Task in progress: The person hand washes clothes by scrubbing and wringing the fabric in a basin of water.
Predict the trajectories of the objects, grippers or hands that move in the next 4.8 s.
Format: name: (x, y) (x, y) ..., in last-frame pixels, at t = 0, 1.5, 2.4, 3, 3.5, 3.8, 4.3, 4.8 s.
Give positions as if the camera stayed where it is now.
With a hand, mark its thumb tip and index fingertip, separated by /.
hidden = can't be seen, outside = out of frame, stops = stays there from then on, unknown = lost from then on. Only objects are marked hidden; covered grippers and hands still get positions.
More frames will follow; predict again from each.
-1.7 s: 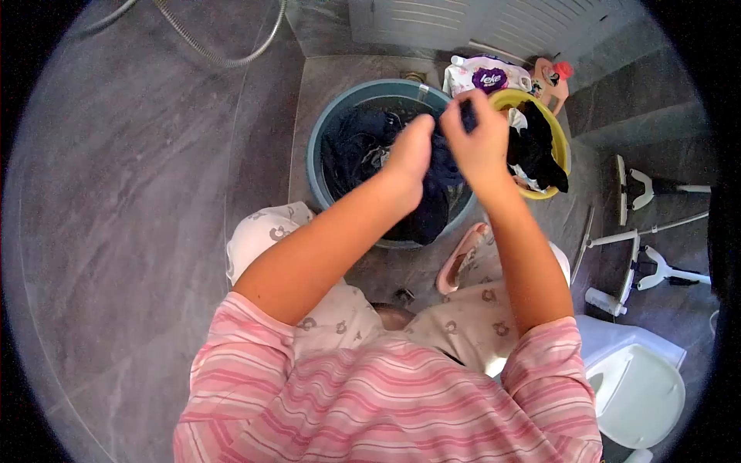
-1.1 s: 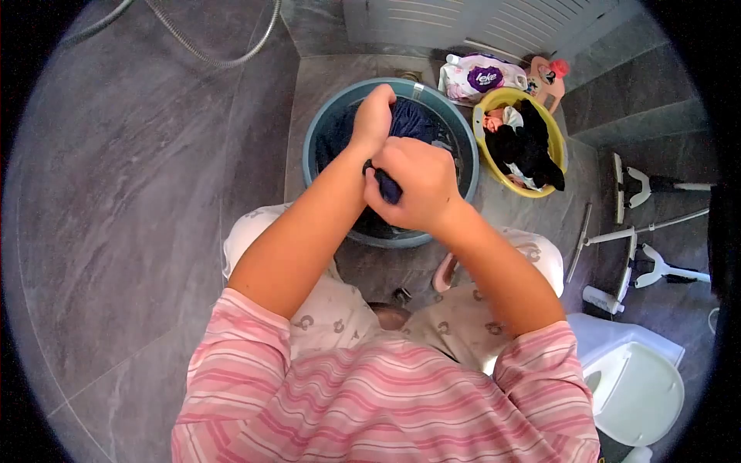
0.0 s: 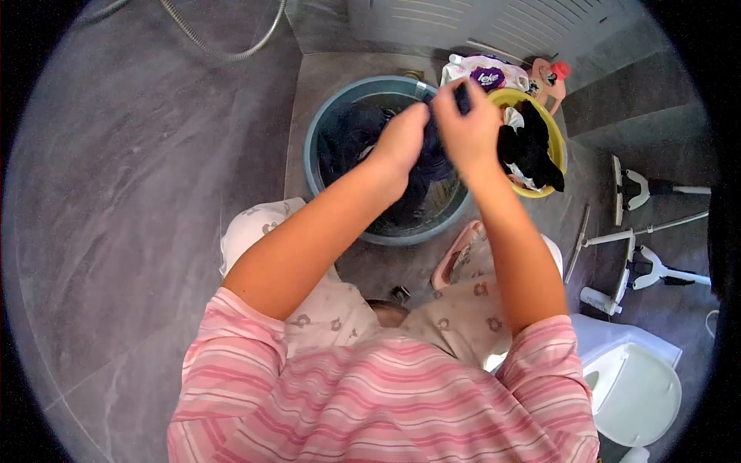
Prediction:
navy blue garment: (426, 164) (403, 124) (411, 156) (407, 173) (396, 144) (397, 125) (434, 108) (406, 175)
left hand: (426, 106)/(445, 113) (415, 74)/(369, 62) (410, 62)/(413, 82) (412, 74)/(420, 95) (397, 55)/(401, 69) (401, 53)/(404, 66) (405, 72)/(412, 66) (413, 61)/(424, 78)
right hand: (440, 89)/(445, 90) (436, 91)/(451, 76) (418, 93)/(427, 116) (420, 101)/(427, 120) (413, 142)/(429, 99) (444, 138)/(443, 120) (499, 91)/(500, 66) (397, 103)/(424, 127)

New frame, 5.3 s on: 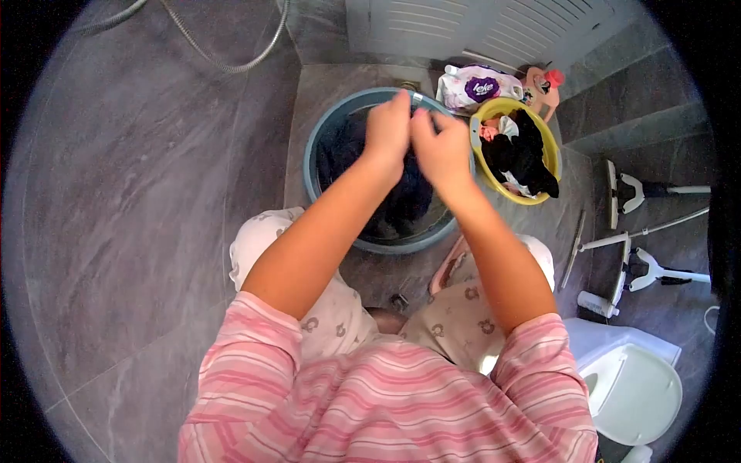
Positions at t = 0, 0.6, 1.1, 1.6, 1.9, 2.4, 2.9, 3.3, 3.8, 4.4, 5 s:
navy blue garment: (405, 188) (423, 187) (416, 180) (391, 156) (441, 183) (426, 176) (423, 192) (432, 190) (435, 187) (414, 156) (410, 153)
left hand: (404, 92)/(418, 109) (436, 108)/(440, 127) (409, 93)/(423, 118) (382, 80)/(398, 108) (445, 129)/(459, 144) (442, 96)/(451, 111) (459, 126)/(460, 143) (475, 138)/(469, 154) (435, 123)/(449, 143) (428, 114)/(432, 109) (384, 79)/(411, 82)
right hand: (417, 112)/(419, 129) (445, 95)/(437, 110) (428, 112)/(426, 123) (391, 156)/(400, 161) (459, 92)/(451, 102) (455, 77)/(451, 83) (460, 89)/(455, 99) (469, 80)/(467, 87) (457, 99)/(455, 110) (443, 137)/(450, 104) (443, 124)/(435, 96)

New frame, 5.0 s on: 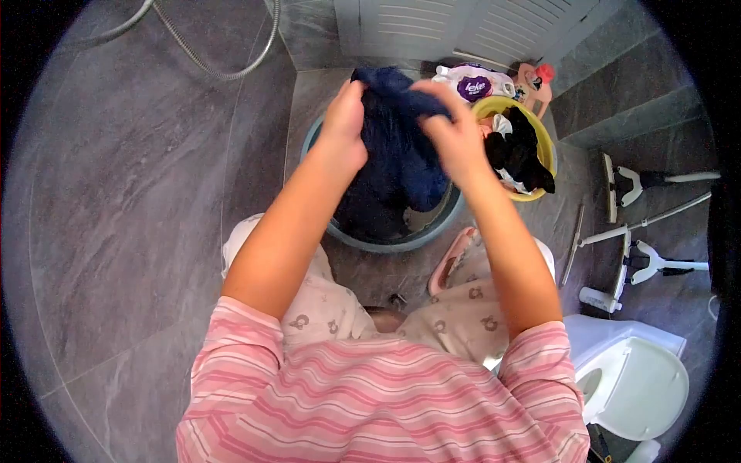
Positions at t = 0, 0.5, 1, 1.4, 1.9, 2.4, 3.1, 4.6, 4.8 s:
navy blue garment: (394, 148) (374, 158) (378, 151) (424, 174) (435, 180) (428, 148) (429, 150) (386, 203) (399, 198)
left hand: (367, 78)/(394, 80) (371, 81)/(377, 96) (374, 81)/(389, 100) (413, 112)/(430, 120) (465, 149)/(445, 139) (430, 131)/(430, 122) (399, 116)/(399, 110) (399, 112)/(412, 140) (426, 123)/(426, 147)
right hand: (422, 117)/(414, 91) (356, 158)/(372, 155) (364, 169)/(383, 166) (429, 101)/(436, 114) (487, 73)/(476, 84) (455, 78)/(470, 72) (500, 116)/(495, 102) (409, 131)/(406, 148) (440, 105)/(432, 133)

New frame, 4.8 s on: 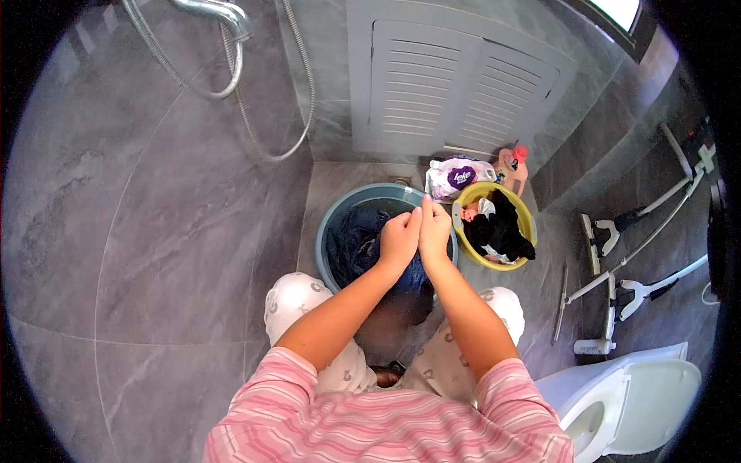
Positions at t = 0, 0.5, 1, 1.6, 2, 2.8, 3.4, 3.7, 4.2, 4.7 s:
navy blue garment: (399, 264) (411, 244) (402, 254) (392, 247) (393, 241) (396, 236) (404, 255) (386, 259) (387, 250) (387, 242)
left hand: (417, 210)/(418, 227) (408, 216)/(407, 210) (420, 218)/(416, 218) (374, 181)/(383, 203) (395, 191)/(382, 188) (389, 206)/(392, 199) (415, 209)/(422, 226) (383, 195)/(396, 215) (380, 201)/(397, 220) (380, 195)/(388, 213)
right hand: (427, 196)/(422, 217) (448, 182)/(442, 198) (436, 198)/(427, 217) (400, 226)/(420, 204) (427, 224)/(427, 206) (439, 209)/(438, 194) (424, 194)/(424, 210) (393, 216)/(402, 232) (386, 237)/(398, 244) (384, 244)/(387, 239)

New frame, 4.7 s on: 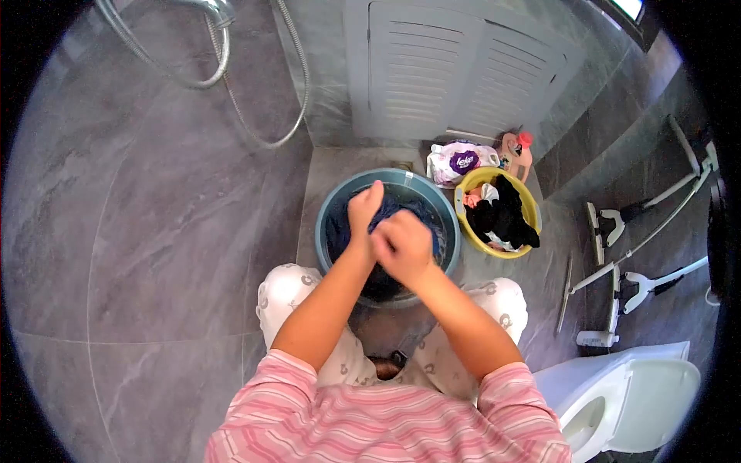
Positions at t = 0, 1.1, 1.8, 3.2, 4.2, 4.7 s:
navy blue garment: (384, 231) (391, 254) (406, 247) (420, 245) (383, 247) (391, 256)
left hand: (377, 181)/(386, 200) (408, 201)/(418, 218) (393, 193)/(407, 199) (419, 223)/(418, 217) (370, 179)/(389, 191) (382, 188)/(397, 202)
right hand: (380, 234)/(383, 229) (417, 196)/(424, 212) (433, 188)/(444, 192) (466, 190)/(454, 180) (378, 214)/(388, 218) (392, 197)/(396, 210)

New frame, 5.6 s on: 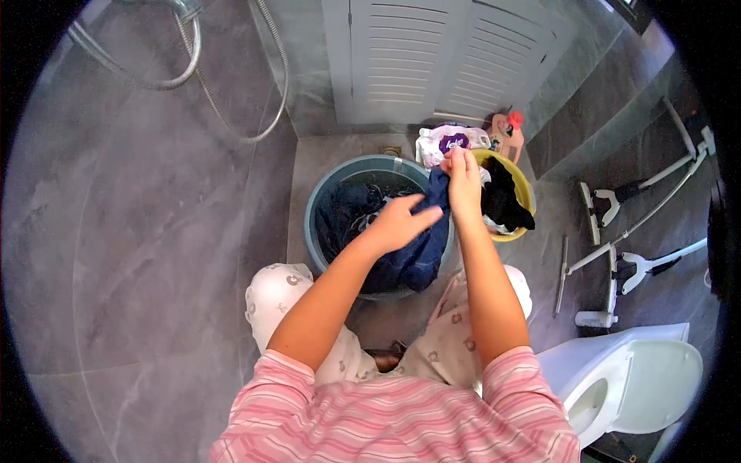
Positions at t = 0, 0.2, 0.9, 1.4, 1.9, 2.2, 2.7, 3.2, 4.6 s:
navy blue garment: (415, 243) (389, 233) (387, 215) (383, 215) (405, 215) (380, 215) (403, 226) (385, 219) (380, 223)
left hand: (445, 220)/(435, 201) (389, 164)/(394, 168) (346, 160)/(353, 160) (357, 169)/(380, 172) (408, 177)/(408, 188) (360, 167)/(371, 176) (401, 183)/(403, 198) (376, 184)/(380, 176) (367, 184)/(377, 182)
right hand: (453, 147)/(444, 152) (395, 214)/(397, 176) (441, 199)/(432, 183) (388, 200)/(383, 186) (422, 172)/(422, 155) (377, 204)/(377, 199) (431, 165)/(438, 156) (407, 186)/(410, 169) (368, 222)/(381, 230)

